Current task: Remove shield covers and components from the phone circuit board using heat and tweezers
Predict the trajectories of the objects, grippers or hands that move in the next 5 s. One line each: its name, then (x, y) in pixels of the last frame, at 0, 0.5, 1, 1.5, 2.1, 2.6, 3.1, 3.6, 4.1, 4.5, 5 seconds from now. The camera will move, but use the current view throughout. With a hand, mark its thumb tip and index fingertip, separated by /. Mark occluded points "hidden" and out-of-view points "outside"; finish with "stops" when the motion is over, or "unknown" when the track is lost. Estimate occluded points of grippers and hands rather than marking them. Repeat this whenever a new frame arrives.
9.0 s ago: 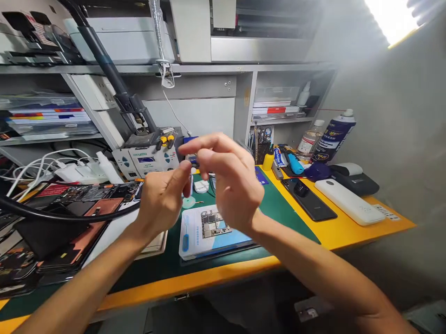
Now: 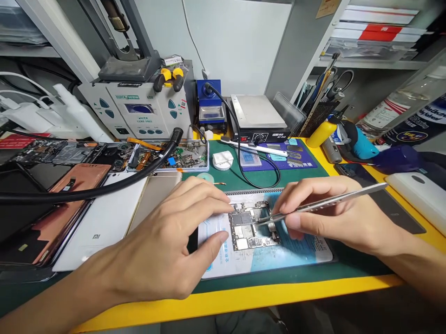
silver metal tweezers: (319, 204) (330, 252) (323, 247) (336, 187) (332, 183) (331, 184) (308, 198) (281, 211) stops
left hand: (222, 226)/(233, 214) (225, 231)/(239, 219) (231, 244)/(240, 219) (205, 212)/(223, 211) (201, 216)/(220, 222) (201, 215)/(221, 221) (199, 201)/(214, 205) (197, 199)/(212, 204) (198, 200)/(214, 204) stops
right hand: (279, 230)/(283, 220) (272, 263)/(274, 273) (270, 260)/(275, 269) (294, 196)/(304, 197) (297, 188)/(304, 193) (295, 191)/(301, 197) (265, 211)/(267, 205) (243, 221)/(237, 220) stops

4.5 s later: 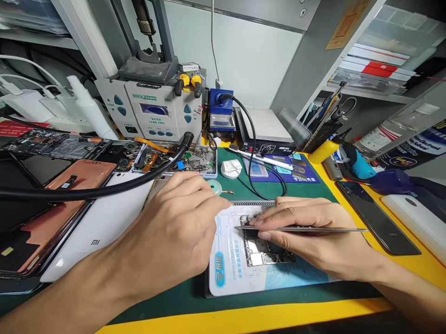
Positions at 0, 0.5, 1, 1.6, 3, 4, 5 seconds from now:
silver metal tweezers: (301, 229) (300, 228) (301, 229) (301, 231) (302, 233) (305, 239) (316, 226)
left hand: (213, 210)/(229, 214) (215, 207)/(229, 213) (212, 209)/(230, 210) (213, 209)/(230, 212) (215, 211)/(231, 214) (215, 209)/(231, 212) (240, 226)/(242, 231)
right hand: (260, 236)/(252, 236) (258, 236)/(251, 235) (261, 233)/(252, 236) (260, 236)/(252, 239) (261, 237)/(253, 240) (265, 237)/(257, 245) (267, 229)/(265, 228)

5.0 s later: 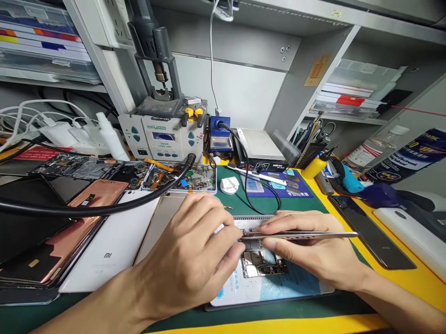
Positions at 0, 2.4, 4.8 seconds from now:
silver metal tweezers: (298, 236) (307, 232) (335, 211)
left hand: (236, 237)/(237, 242) (256, 229)/(236, 245) unknown
right hand: (259, 240)/(257, 239) (278, 240)/(276, 228) (303, 214)/(304, 215)

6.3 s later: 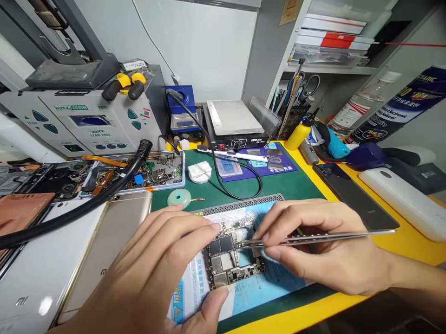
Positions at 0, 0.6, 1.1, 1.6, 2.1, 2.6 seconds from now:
silver metal tweezers: (312, 238) (305, 233) stops
right hand: (263, 251)/(270, 258) (257, 244)/(264, 252) (256, 246)/(261, 252) (255, 248)/(262, 254) (257, 248)/(262, 258) (258, 246)/(263, 254)

